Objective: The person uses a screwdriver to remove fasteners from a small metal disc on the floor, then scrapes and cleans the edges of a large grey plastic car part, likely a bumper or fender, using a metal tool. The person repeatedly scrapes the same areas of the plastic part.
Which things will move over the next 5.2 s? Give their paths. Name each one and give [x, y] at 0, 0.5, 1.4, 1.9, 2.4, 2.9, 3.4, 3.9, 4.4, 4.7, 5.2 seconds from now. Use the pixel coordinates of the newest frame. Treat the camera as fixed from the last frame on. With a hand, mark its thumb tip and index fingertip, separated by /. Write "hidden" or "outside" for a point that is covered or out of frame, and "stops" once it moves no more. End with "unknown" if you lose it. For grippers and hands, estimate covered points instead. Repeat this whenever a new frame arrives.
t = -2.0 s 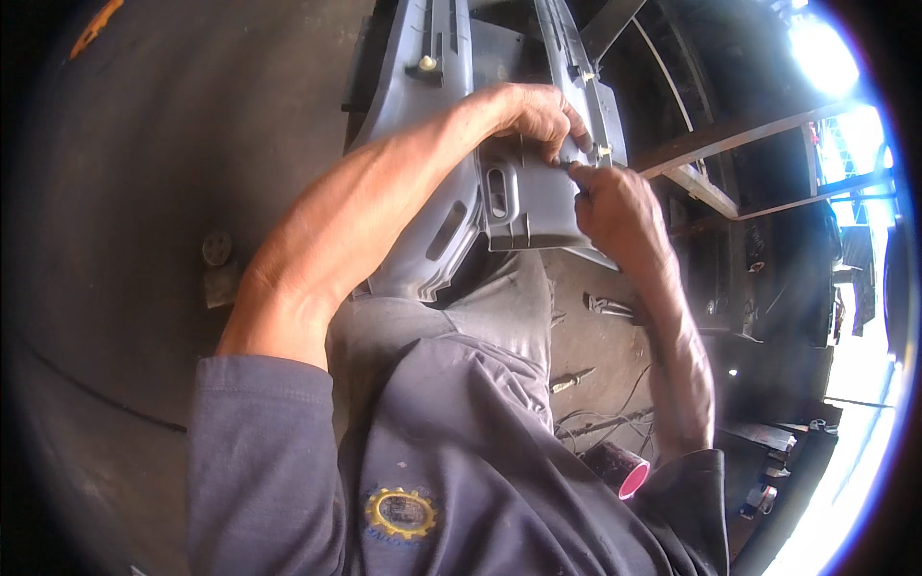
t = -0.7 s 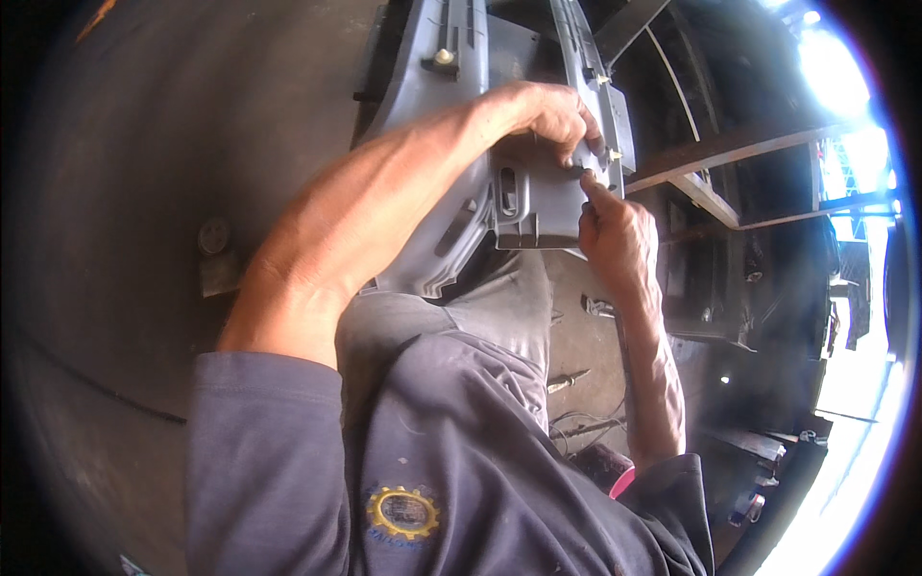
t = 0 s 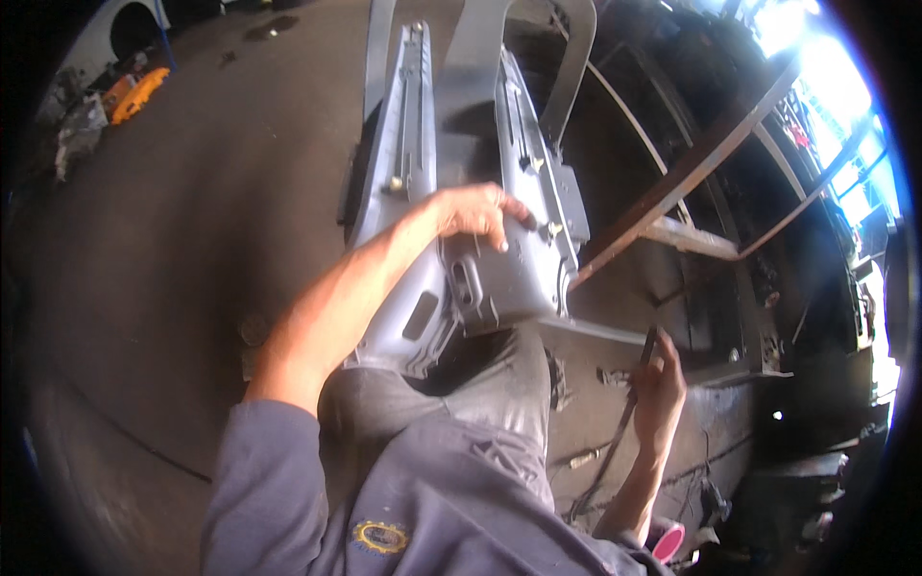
long flat metal scraper blade: [622, 425] [601, 415] [621, 289] [607, 286] [606, 290] [608, 285] [603, 263] [600, 264] [521, 500] [487, 512] [486, 537]
grey plastic car trim panel: [530, 245] [522, 222] [524, 238] [523, 246] [522, 247] [522, 247] [517, 232] [515, 222] [487, 193] [491, 193] [506, 194]
left hand: [497, 252]/[530, 228] [493, 227]/[493, 197] [518, 181]/[493, 188] [517, 184]/[498, 194] [517, 184]/[498, 195] [517, 183]/[497, 193] [514, 182]/[495, 190] [510, 179]/[490, 185] [462, 148]/[458, 145] [465, 159]/[446, 132] [458, 171]/[456, 136]
right hand: [638, 366]/[653, 331] [609, 381]/[613, 366] [545, 278]/[545, 267] [538, 267]/[536, 261] [535, 267]/[536, 258] [532, 266]/[536, 258] [528, 261]/[530, 257] [526, 251]/[530, 247] [522, 500]/[522, 502] [487, 517]/[489, 516] [522, 532]/[523, 531]

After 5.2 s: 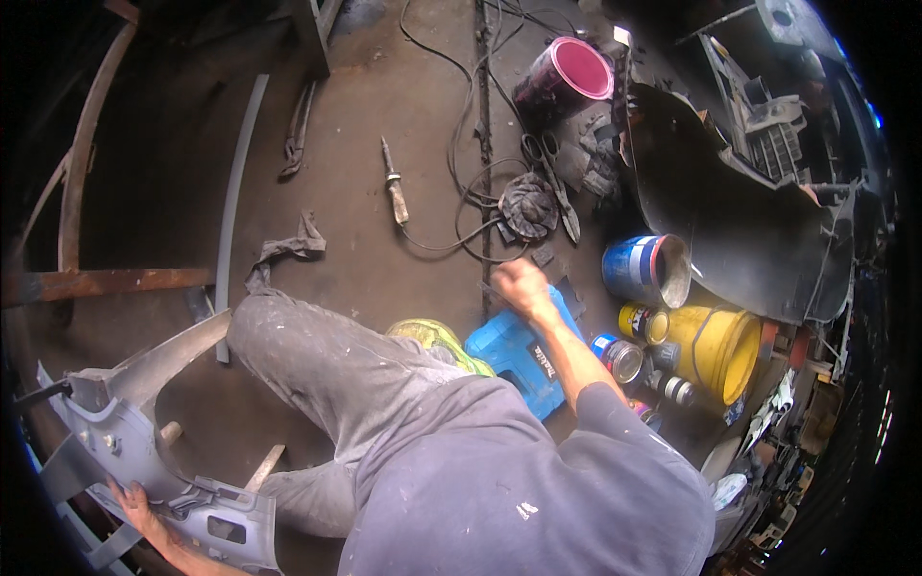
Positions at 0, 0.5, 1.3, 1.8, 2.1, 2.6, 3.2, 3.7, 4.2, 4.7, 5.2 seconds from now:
long flat metal scraper blade: [502, 321] [536, 325] [536, 325] hidden hidden hidden hidden hidden hidden hidden hidden
blue plastic tool case: [521, 353] [521, 353] [521, 353] [521, 353] [521, 353] [521, 353] [521, 353] [554, 389] [559, 409] [556, 389] [553, 365]
left hand: [129, 483]/[111, 469] [138, 487]/[113, 474] [132, 486]/[116, 469] [172, 572]/outside [273, 571]/[277, 567] [439, 477]/[440, 473] [450, 412]/[454, 396] [488, 359]/[490, 365] [500, 387]/[517, 407] [473, 377]/[480, 392] [473, 357]/[477, 368]
right hand: [504, 272]/[506, 266] [574, 234]/[585, 235] [527, 219]/[536, 219] [348, 288]/[359, 283] [352, 284]/[365, 282] [302, 337]/[298, 317] [313, 381]/[304, 384] [305, 368]/[299, 369] [317, 385]/[312, 388] [343, 397]/[340, 402] [362, 430]/[352, 427]

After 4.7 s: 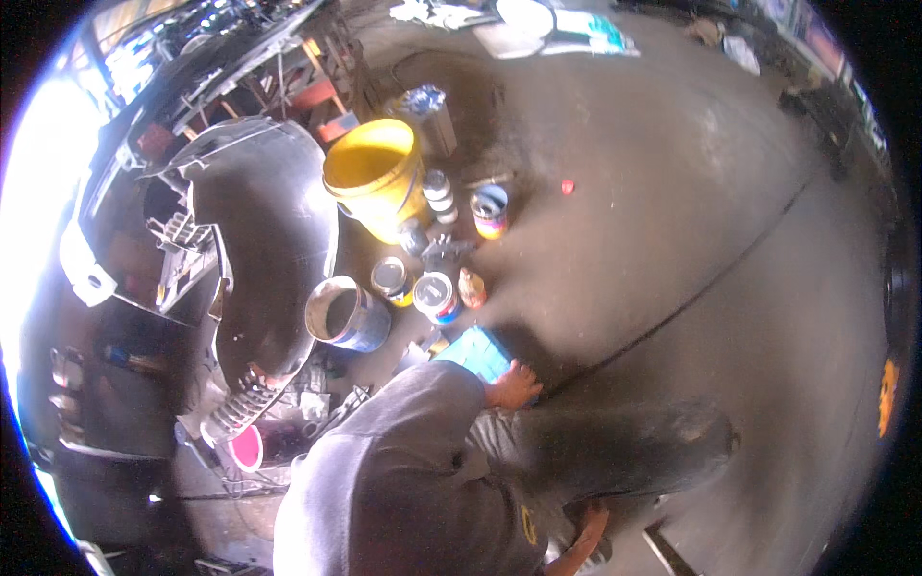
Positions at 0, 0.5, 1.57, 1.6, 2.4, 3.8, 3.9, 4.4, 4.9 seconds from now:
blue plastic tool case: [475, 363] [480, 333] hidden hidden hidden hidden hidden hidden hidden
dark metal dolly with ball end: hidden hidden [502, 95] [502, 95] [502, 95] [782, 425] [769, 512] outside outside
left hand: [522, 402]/[534, 386] [518, 384]/[527, 374] [530, 173]/[525, 174] [522, 172]/[517, 173] [504, 113]/[492, 112] [783, 413]/[768, 429] [759, 503]/[742, 508] outside outside
right hand: [584, 499]/[594, 495] [603, 481]/[607, 485] [637, 447]/[637, 455] [645, 432]/[645, 440] [636, 208]/[649, 191] [706, 464]/[744, 493] [692, 506]/[732, 533] outside outside

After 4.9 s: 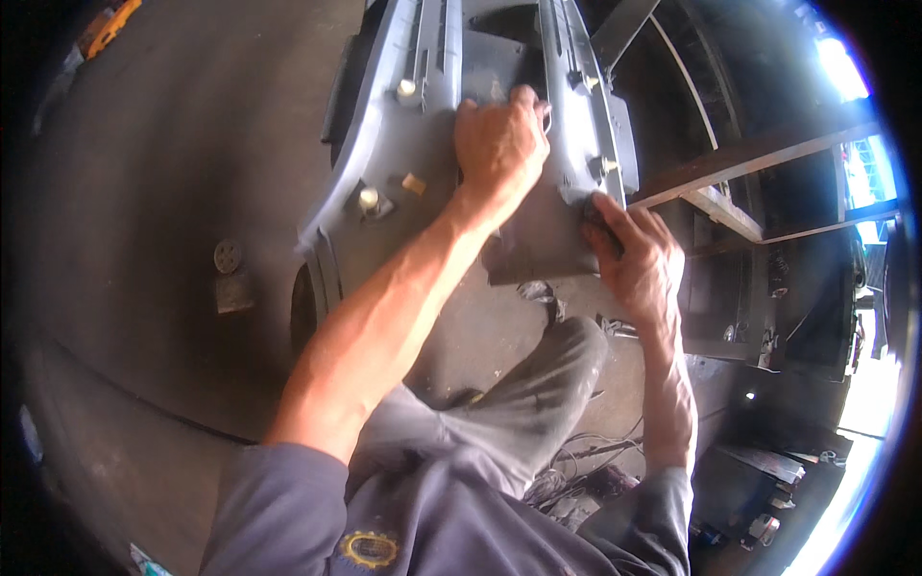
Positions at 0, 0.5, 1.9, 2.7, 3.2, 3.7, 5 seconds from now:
long flat metal scraper blade: hidden hidden hidden hidden [473, 509] [456, 507] [626, 282]
grey plastic car trim panel: [565, 173] [564, 166] [549, 157] [566, 166] [566, 166] [566, 166] [561, 175]
dark metal dolly with ball end: [596, 222] [596, 234] [563, 417] [563, 417] [563, 417] [563, 417] hidden
left hand: [543, 110]/[530, 115] [536, 100]/[527, 99] [524, 104]/[488, 63] [308, 313]/[308, 325] [271, 237]/[268, 240] [294, 227]/[287, 226] [560, 125]/[530, 123]
right hand: [596, 240]/[601, 209] [589, 217]/[594, 189] [535, 386]/[537, 380] [557, 357]/[576, 340] [531, 468]/[531, 470] [488, 498]/[490, 504] [617, 288]/[626, 256]

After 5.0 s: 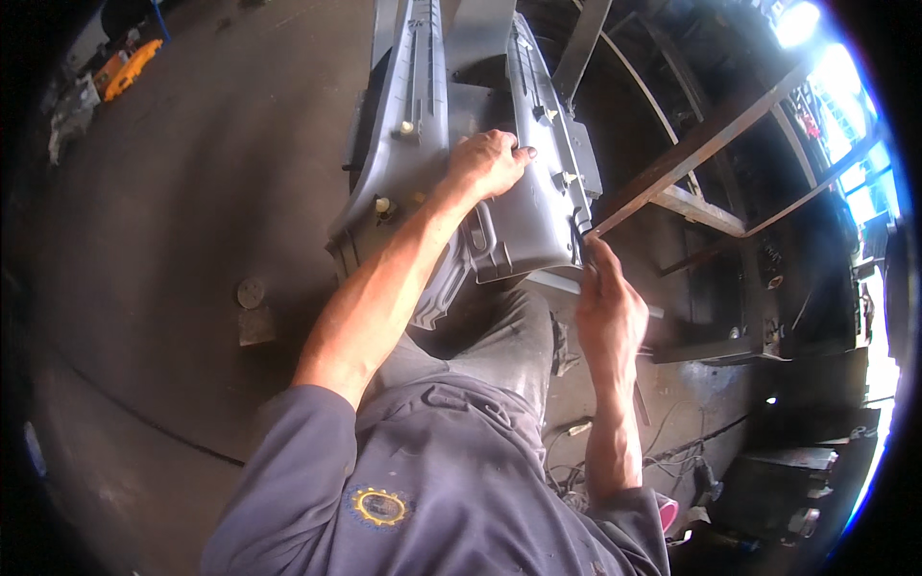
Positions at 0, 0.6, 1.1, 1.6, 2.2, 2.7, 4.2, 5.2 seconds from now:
long flat metal scraper blade: [585, 253] [536, 207] [533, 201] [530, 208] [530, 202] stops
grey plastic car trim panel: [536, 194] [535, 199] [535, 201] [531, 204] [535, 204] [536, 204] [544, 210] [544, 214]
left hand: [530, 152]/[507, 156] [537, 153]/[517, 157] [539, 152]/[517, 158] [533, 144]/[519, 157] [534, 143]/[520, 158] [535, 148]/[525, 165] [537, 153]/[537, 163] [541, 151]/[533, 168]
right hand: [593, 277]/[594, 247] [562, 239]/[555, 213] [563, 240]/[558, 207] [560, 244]/[551, 215] [559, 242]/[549, 211] [559, 243]/[549, 213] [571, 200]/[559, 195] [570, 195]/[556, 197]

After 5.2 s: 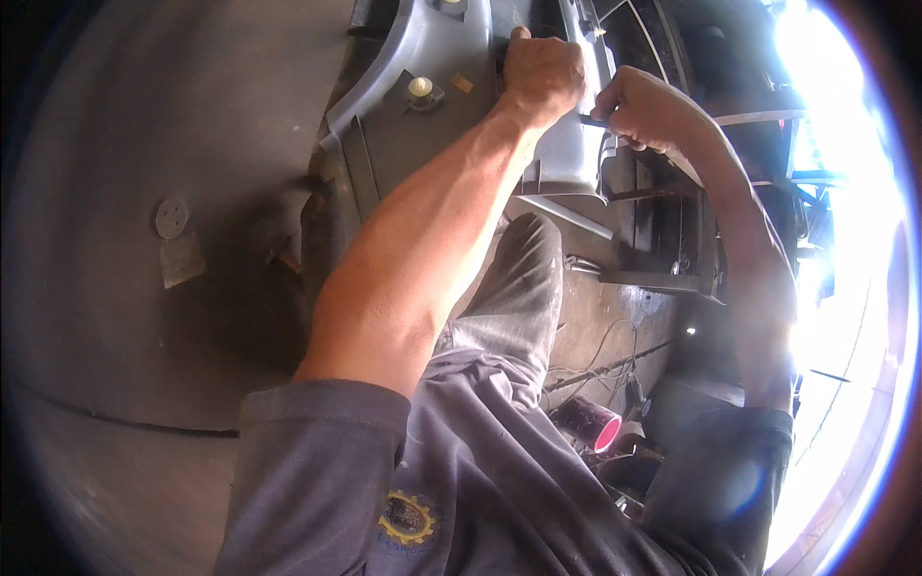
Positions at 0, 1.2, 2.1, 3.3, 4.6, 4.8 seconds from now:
long flat metal scraper blade: [595, 122] [699, 118] [700, 96] [666, 130] [626, 192] [642, 267]
left hand: [586, 67]/[567, 81] [582, 65]/[556, 69] [590, 76]/[555, 66] [599, 76]/[562, 70] [601, 78]/[565, 81] [599, 78]/[569, 81]
right hand: [621, 126]/[599, 121] [659, 114]/[648, 113] [623, 117]/[613, 125] [621, 124]/[611, 133] [611, 166]/[609, 150] [608, 176]/[609, 158]

